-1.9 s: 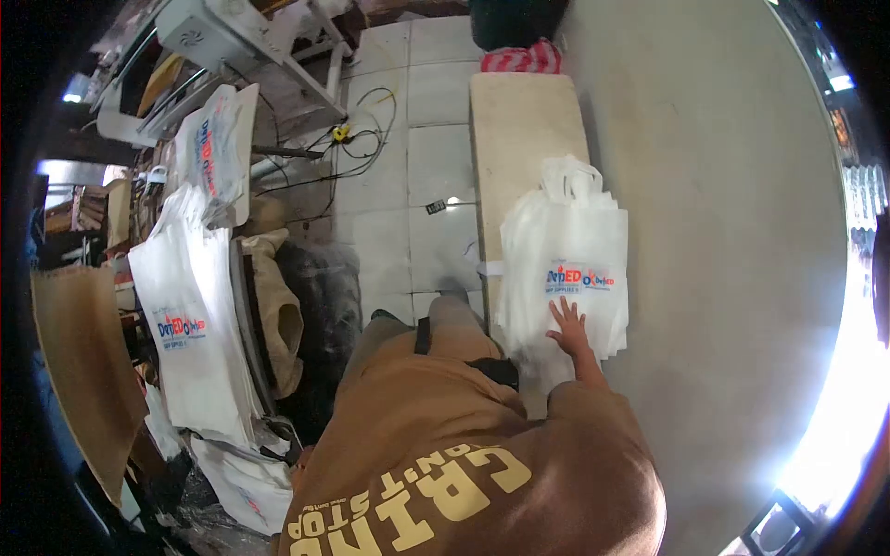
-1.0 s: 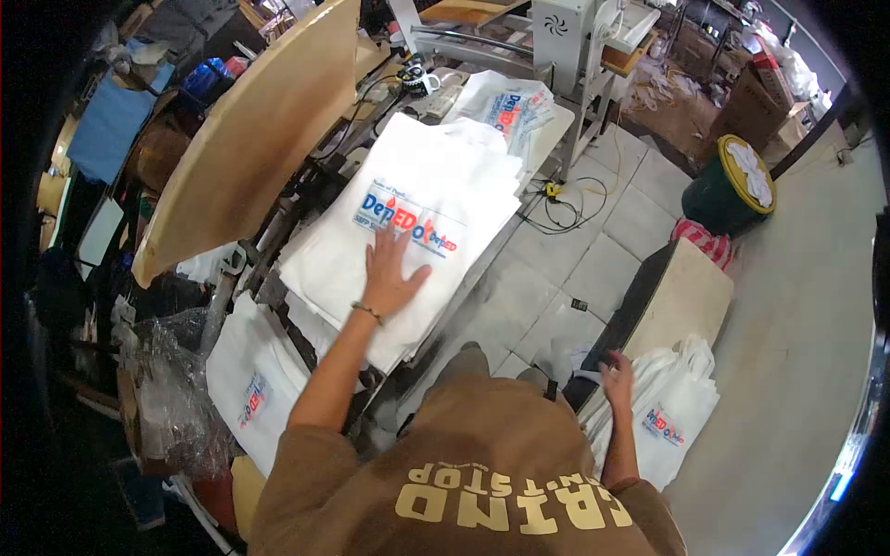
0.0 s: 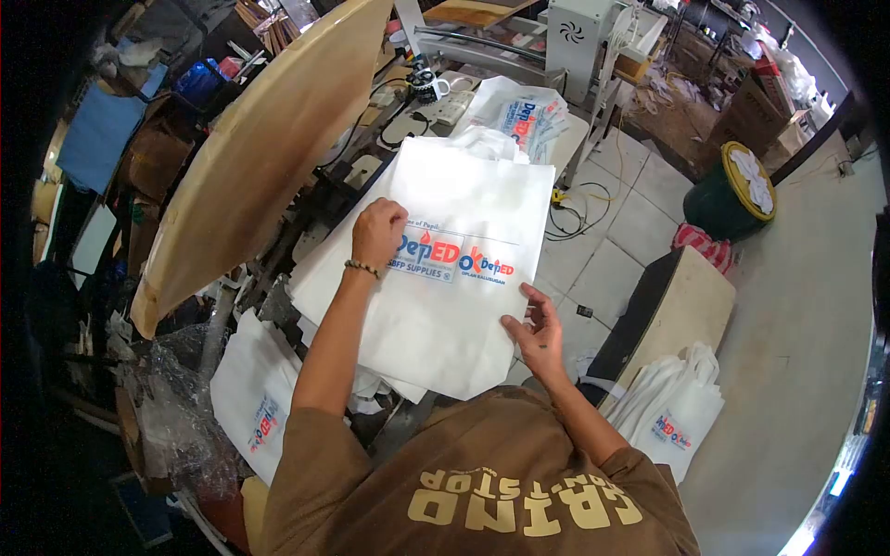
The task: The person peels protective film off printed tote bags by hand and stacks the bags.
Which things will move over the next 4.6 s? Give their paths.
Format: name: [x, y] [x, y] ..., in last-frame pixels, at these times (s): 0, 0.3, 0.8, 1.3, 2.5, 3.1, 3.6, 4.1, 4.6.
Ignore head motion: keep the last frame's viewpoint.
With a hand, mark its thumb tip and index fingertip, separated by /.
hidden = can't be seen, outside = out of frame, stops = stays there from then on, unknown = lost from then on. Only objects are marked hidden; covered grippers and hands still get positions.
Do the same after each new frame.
white printed tote bag: [451, 264] [457, 263] [458, 261] [538, 269] [683, 431] [678, 425] stops
white printed tote bag: hidden hidden hidden [403, 239] [403, 239] [403, 239] [436, 256] [443, 254] [448, 257]
translucent film sheet: [448, 257] [445, 257] [473, 282] [565, 403] [558, 413] [450, 392] hidden hidden hidden
translucent film sheet: hidden hidden hidden [416, 237] [416, 237] [416, 237] [437, 247] [445, 245] [448, 247]
left hand: [405, 218]/[402, 215] [426, 264]/[425, 264] [478, 334]/[480, 333] [480, 416]/[493, 408] [545, 392]/[547, 390] [440, 423]/[440, 415] [415, 257]/[409, 240] [406, 243]/[401, 195] [402, 212]/[402, 206]
right hand: [507, 318]/[523, 285] [511, 310]/[534, 279] [521, 300]/[543, 270] [606, 299]/[604, 288] [636, 433]/[654, 431] [627, 442]/[643, 429] [585, 352]/[592, 332] [499, 326]/[502, 289] [503, 333]/[508, 294]

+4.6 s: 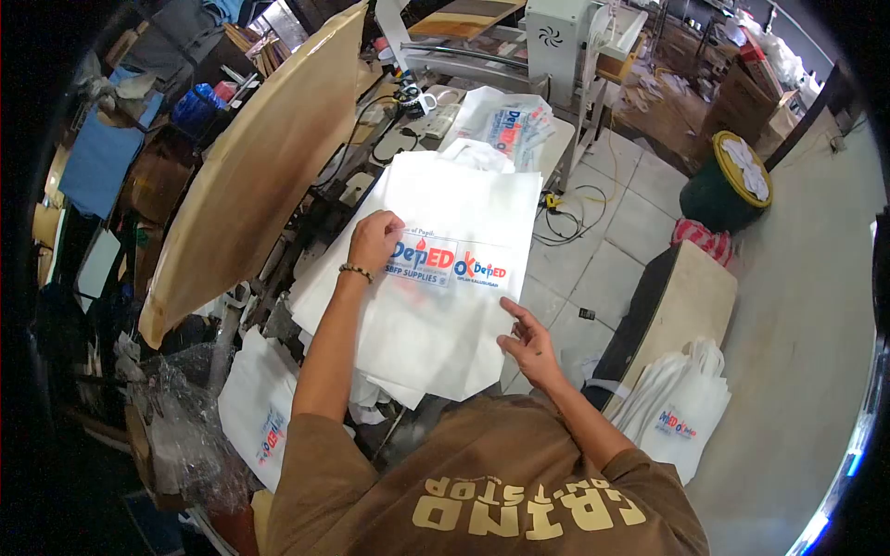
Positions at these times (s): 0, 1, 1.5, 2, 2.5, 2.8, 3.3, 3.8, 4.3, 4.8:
white printed tote bag: [445, 271] [455, 263] [648, 330] [685, 428] [688, 429] [681, 421] stops
translucent film sheet: [445, 261] [484, 318] [535, 394] [555, 397] [559, 401] [552, 405] [539, 382] hidden hidden hidden
translucent film sheet: hidden hidden [420, 283] [420, 283] [420, 283] [420, 283] [420, 283] [429, 288] [434, 288] [437, 287]
left hand: [399, 232]/[399, 225] [477, 389]/[481, 386] [502, 406]/[507, 402] [554, 395]/[555, 394] [563, 402]/[565, 401] [551, 407]/[552, 405] [533, 384]/[545, 364] [444, 290]/[398, 266] [397, 280]/[376, 246] [390, 270]/[383, 263]
right hand: [499, 341]/[503, 304] [511, 319]/[519, 287] [686, 383]/[691, 360] [690, 471]/[694, 456] [655, 423]/[678, 423] [635, 425]/[656, 416] [643, 425]/[660, 418] [565, 358]/[569, 334] [496, 335]/[510, 291] [497, 338]/[503, 298]

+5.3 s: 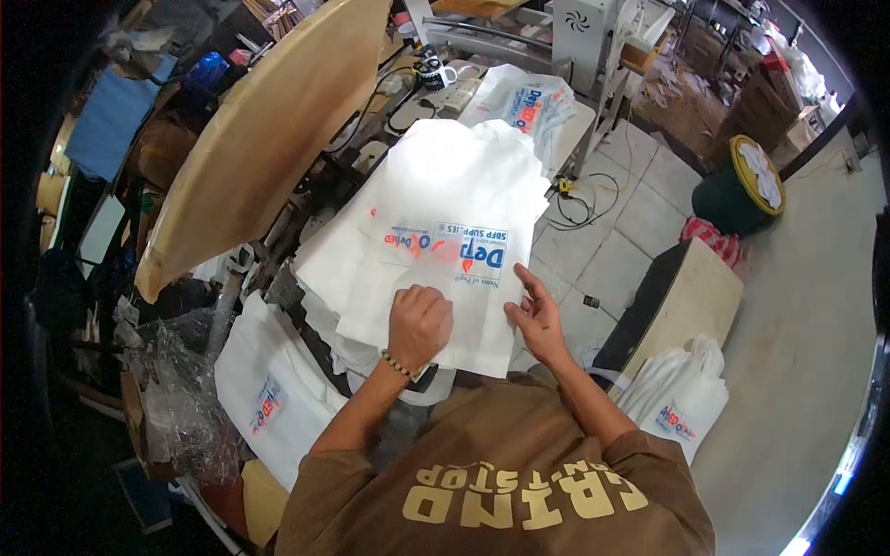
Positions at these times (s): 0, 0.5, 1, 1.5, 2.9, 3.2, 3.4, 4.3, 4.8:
white printed tote bag: [445, 243] [448, 245] [466, 243] [735, 360] [683, 410] stops
translucent film sheet: [442, 268] [472, 314] [486, 406] [503, 405] [539, 386] [580, 362] hidden hidden hidden
translucent film sheet: hidden hidden hidden [413, 241] [413, 241] [413, 241] [413, 241] [425, 251] [430, 250]
left hand: [446, 307]/[445, 306] [479, 380]/[476, 380] [458, 420]/[464, 414] [520, 389]/[522, 389] [539, 369]/[542, 364] [555, 350]/[561, 338] [470, 277]/[464, 267] [386, 237]/[381, 198] [380, 222]/[376, 211]
right hand: [509, 304]/[519, 265] [508, 301]/[517, 262] [534, 250]/[537, 225] [707, 397]/[720, 403] [642, 433]/[638, 456] [659, 432]/[658, 453] [644, 375]/[651, 373] [478, 305]/[487, 292] [483, 305]/[490, 290]

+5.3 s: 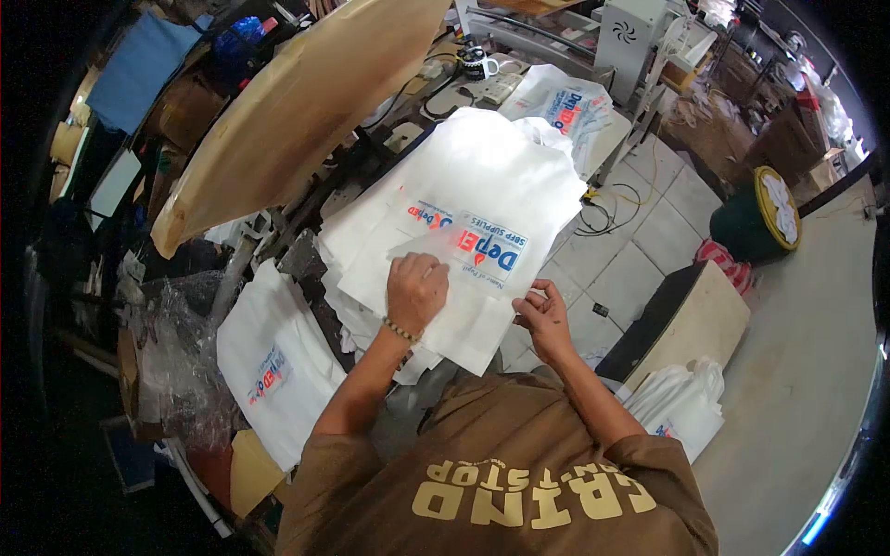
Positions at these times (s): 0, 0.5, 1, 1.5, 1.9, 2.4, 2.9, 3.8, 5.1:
white printed tote bag: [463, 234] [460, 234] [468, 236] [498, 244] [730, 345] [686, 468] [680, 455] [671, 441] [671, 441]
white printed tote bag: hidden hidden hidden hidden [467, 208] [467, 208] [467, 208] [467, 208] [481, 224]
translucent film sheet: [448, 250] [470, 288] [507, 375] [504, 357] [499, 349] [514, 354] [517, 363] hidden hidden
translucent film sheet: hidden hidden hidden hidden hidden hidden hidden [479, 188] [455, 197]
left hand: [444, 268]/[443, 270] [473, 347]/[473, 346] [450, 441]/[454, 433] [483, 382]/[482, 374] [475, 364]/[481, 351] [479, 336]/[494, 327] [483, 350]/[496, 331] [551, 318]/[552, 304] [506, 283]/[506, 272]
right hand: [518, 299]/[526, 283] [519, 297]/[528, 281] [528, 249]/[536, 250] [528, 221]/[544, 210] [721, 362]/[726, 360] [655, 457]/[653, 446] [661, 433]/[652, 415] [614, 349]/[613, 346] [519, 285]/[527, 260]

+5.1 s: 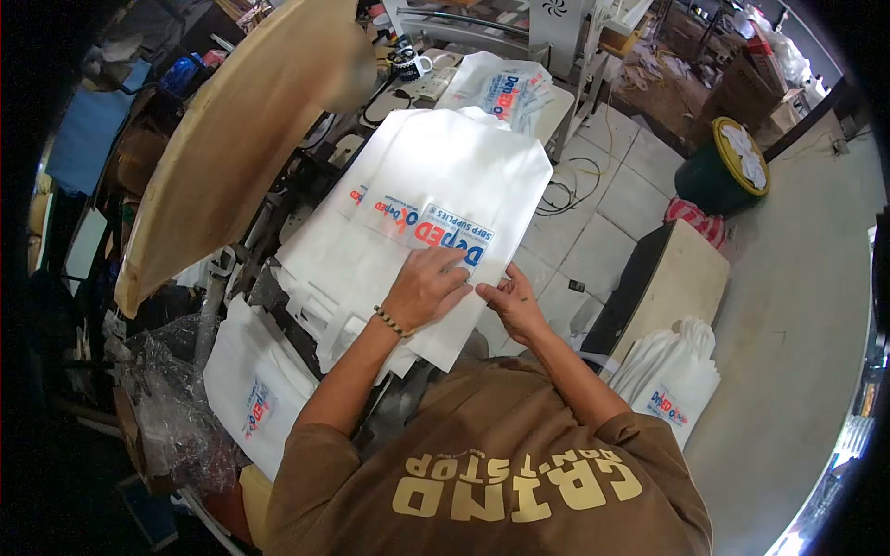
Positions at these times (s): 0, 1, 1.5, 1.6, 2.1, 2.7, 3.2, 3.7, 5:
white printed tote bag: [431, 229] [442, 233] [482, 232] [551, 260] [641, 437] [632, 411] stops
translucent film sheet: [394, 211] [372, 186] [281, 220] [266, 216] [294, 184] [316, 247] [518, 339] [521, 329] hidden
translucent film sheet: [456, 239] [460, 244] [502, 247] [569, 291] [632, 436] [645, 419] [648, 453] hidden hidden
left hand: [464, 285]/[462, 274] [349, 155]/[348, 158] [264, 234]/[269, 235] [257, 230]/[265, 229] [288, 185]/[289, 183] [293, 224]/[298, 218] [477, 326]/[473, 322] [491, 316]/[500, 312] [377, 279]/[370, 253]
right hand: [479, 284]/[484, 256] [485, 289]/[491, 258] [529, 294]/[539, 270] [569, 332]/[589, 319] [608, 405]/[604, 411] [612, 398]/[620, 383] [627, 436]/[622, 399] [600, 414]/[625, 427] [393, 254]/[395, 251]

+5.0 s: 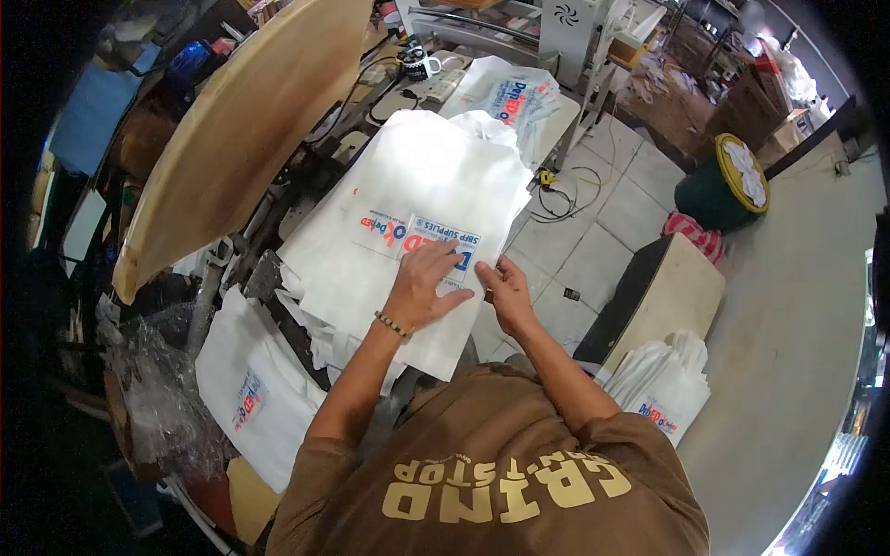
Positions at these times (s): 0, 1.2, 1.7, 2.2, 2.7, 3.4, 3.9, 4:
white printed tote bag: [414, 239] [421, 242] [419, 242] [422, 237] [566, 238] [648, 431] [646, 423] [646, 423]
translucent film sheet: [414, 243] [428, 246] [405, 267] [462, 329] [493, 379] [523, 359] hidden hidden
left hand: [464, 286]/[457, 257] [383, 222]/[380, 220] [422, 299]/[421, 302] [444, 399]/[441, 399] [439, 414]/[446, 405] [495, 371]/[492, 369] [511, 351]/[513, 336] [490, 327]/[490, 308]
right hand: [481, 260]/[476, 257] [480, 270]/[486, 255] [480, 269]/[486, 256] [486, 256]/[488, 252] [620, 271]/[626, 258] [635, 405]/[628, 413] [629, 410]/[616, 394] [626, 396]/[609, 388]

